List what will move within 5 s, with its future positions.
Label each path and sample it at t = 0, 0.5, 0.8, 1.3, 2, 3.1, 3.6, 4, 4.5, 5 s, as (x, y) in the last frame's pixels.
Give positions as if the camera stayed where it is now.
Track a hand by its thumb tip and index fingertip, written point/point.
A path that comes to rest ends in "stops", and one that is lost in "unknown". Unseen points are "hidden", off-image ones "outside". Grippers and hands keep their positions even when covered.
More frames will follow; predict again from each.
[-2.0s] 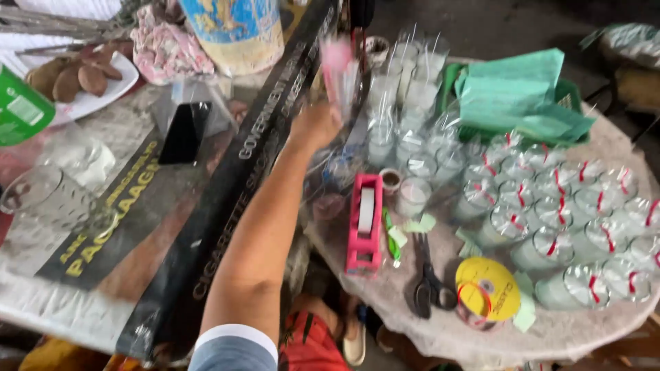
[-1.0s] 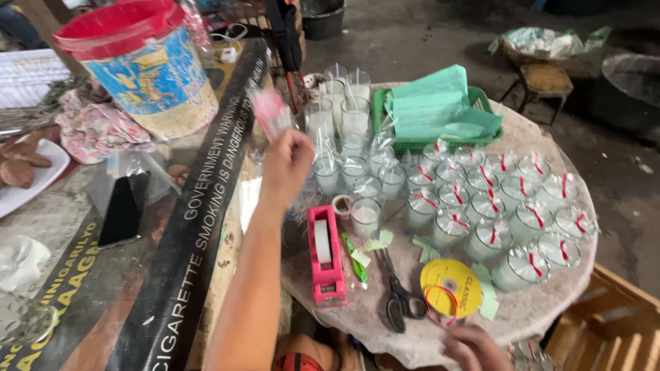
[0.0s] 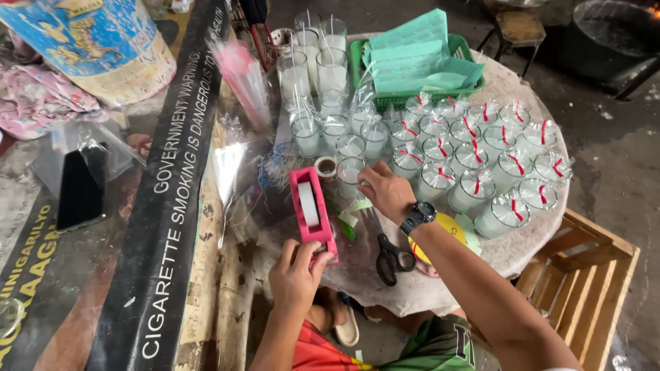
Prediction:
glass candle in clear plastic wrap: (351, 177) (395, 191) (396, 221) (394, 233) (389, 239) (393, 236) (388, 247) stops
black scissors: (387, 251) (384, 247) (355, 246) (367, 268) stops
left hand: (331, 251)/(319, 249) (392, 281)/(382, 268) (356, 283)/(346, 275) (340, 230)/(340, 219) (385, 234)/(389, 214) (405, 255)/(386, 235) (384, 258)/(379, 248) (379, 256)/(376, 252) (376, 258)/(376, 253) (370, 260)/(369, 257)
right hand: (360, 187)/(363, 181) (408, 205)/(412, 201) (408, 234)/(408, 228) (406, 231)/(409, 194) (423, 227)/(423, 224) (415, 258)/(415, 221) (418, 277)/(428, 243) (446, 272)/(451, 236) (415, 258)/(413, 221) (400, 259)/(403, 214)

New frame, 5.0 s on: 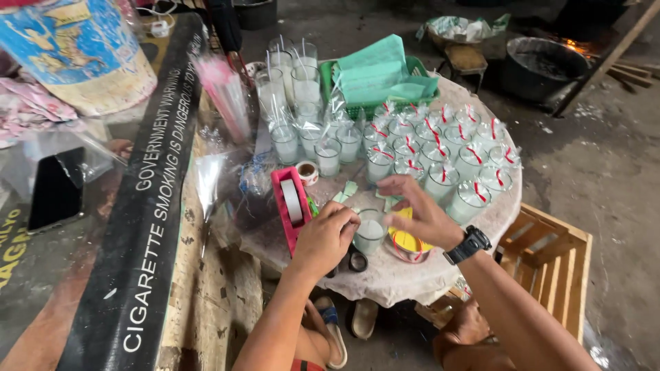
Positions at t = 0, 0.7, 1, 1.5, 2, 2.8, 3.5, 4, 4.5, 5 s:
glass candle in clear plastic wrap: (369, 231) (369, 231) (369, 231) (371, 235) (378, 234) (381, 237) (382, 239) (387, 236) stops
thin silver string: hidden hidden hidden hidden (380, 213) (384, 221) (385, 221) (392, 221) stops
left hand: (356, 228)/(354, 226) (259, 239)/(262, 222) (368, 238)/(350, 206) (374, 230)/(365, 214) (381, 222)/(374, 220) (385, 224)/(381, 219) (389, 228)/(386, 217) (389, 223)/(388, 224) (395, 226)/(387, 226) (395, 226)/(389, 227)
right hand: (383, 219)/(382, 183) (389, 219)/(386, 209) (397, 226)/(387, 210) (385, 225)/(381, 221) (390, 216)/(389, 210) (390, 224)/(390, 220) (395, 222)/(394, 216) (408, 225)/(403, 214) (401, 220)/(398, 216) (406, 224)/(402, 221)

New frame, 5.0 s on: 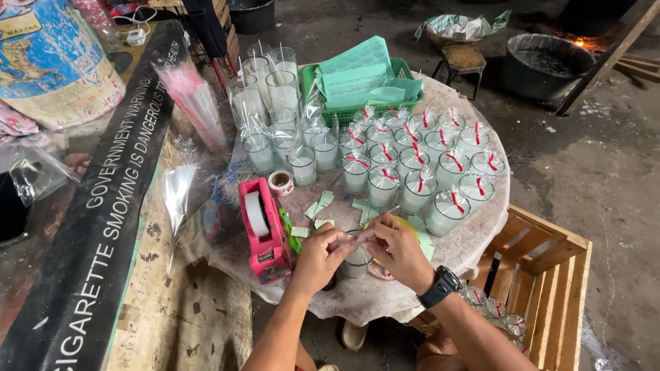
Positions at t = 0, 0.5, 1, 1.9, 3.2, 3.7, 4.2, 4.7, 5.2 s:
thin silver string: (353, 240) (356, 241) (358, 243) (358, 239) hidden hidden hidden hidden (338, 220)
left hand: (354, 245)/(349, 245) (358, 243)/(354, 242) (359, 245)/(357, 245) (355, 246)/(354, 239) (351, 252)/(354, 246) (350, 242)/(347, 241) (352, 245)/(351, 242) (352, 241)/(352, 241) (329, 219)/(334, 212)
right hand: (366, 243)/(361, 239) (371, 238)/(377, 224) (374, 238)/(369, 236) (373, 236)/(366, 236) (364, 243)/(364, 239) (361, 247)/(361, 243) (363, 247)/(360, 239) (359, 248)/(358, 241) (360, 253)/(355, 252)

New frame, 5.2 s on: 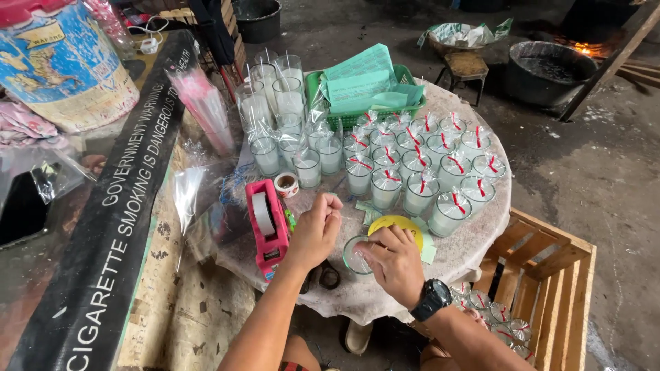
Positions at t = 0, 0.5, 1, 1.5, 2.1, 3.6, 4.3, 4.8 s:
glass candle in clear plastic wrap: (358, 257) (358, 256) (374, 234) (386, 291) (370, 205) (350, 239) (355, 234) (350, 240)
left hand: (333, 217)/(338, 210) (363, 224)/(364, 216) (359, 252)/(363, 265) (362, 226)/(360, 238) (381, 242)/(377, 244) (353, 253)/(360, 274) (346, 241)/(349, 260) (331, 252)/(331, 263)
right hand: (363, 249)/(358, 249) (366, 242)/(359, 238) (400, 213)/(393, 218) (407, 244)/(399, 254) (401, 202)/(397, 209) (359, 227)/(367, 231) (360, 227)/(363, 224) (355, 227)/(358, 231)

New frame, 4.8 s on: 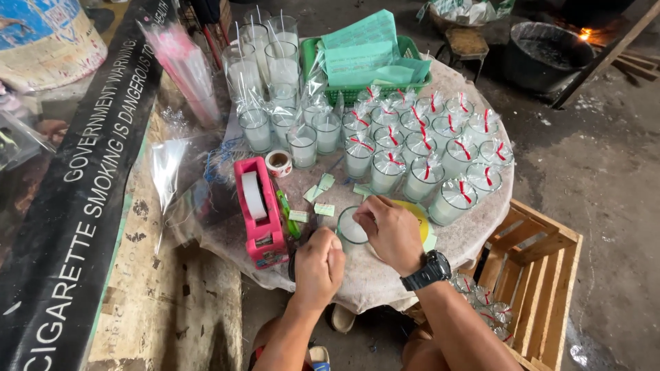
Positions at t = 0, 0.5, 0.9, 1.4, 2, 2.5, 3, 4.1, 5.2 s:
glass candle in clear plastic wrap: (353, 228) (356, 231) (361, 236) (355, 237) (363, 248) (358, 244) stops
thin silver string: hidden hidden hidden (332, 215) hidden hidden hidden (359, 221) (362, 226)
left hand: (334, 243)/(333, 254) (351, 259)/(350, 269) (354, 219)/(363, 238) (305, 204)/(295, 195) (369, 230)/(369, 235) (359, 214)/(351, 212) (358, 221)/(350, 224) (358, 214)/(356, 224) (355, 205)/(341, 207)
right hand: (359, 214)/(362, 218) (362, 217)/(360, 212) (362, 231)/(365, 224) (356, 224)/(361, 225) (363, 222)/(364, 225) (362, 222)/(363, 226) (366, 222)/(365, 225) (354, 238)/(366, 227) (373, 255)/(370, 254)

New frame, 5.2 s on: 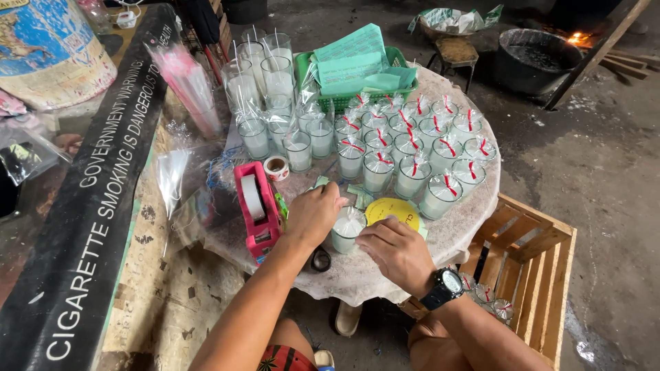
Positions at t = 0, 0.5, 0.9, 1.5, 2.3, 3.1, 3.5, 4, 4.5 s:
black scissors: (320, 259) (320, 259) (320, 259) (320, 259) (320, 259) (320, 259) (320, 259) (320, 259) (308, 269)
left hand: (345, 200)/(332, 202) (326, 182)/(315, 184) (351, 199)/(350, 202) (339, 197)/(338, 204) (357, 203)/(355, 205) (351, 209)/(350, 216) (336, 213)/(327, 216) (315, 218)/(309, 200) (296, 275)/(299, 247)
right hand: (360, 242)/(358, 242) (424, 215)/(397, 207) (347, 236)/(343, 234) (354, 219)/(356, 222) (360, 213)/(359, 218) (355, 220)/(359, 219) (374, 226)/(375, 238) (368, 233)/(369, 234) (354, 239)/(355, 230)

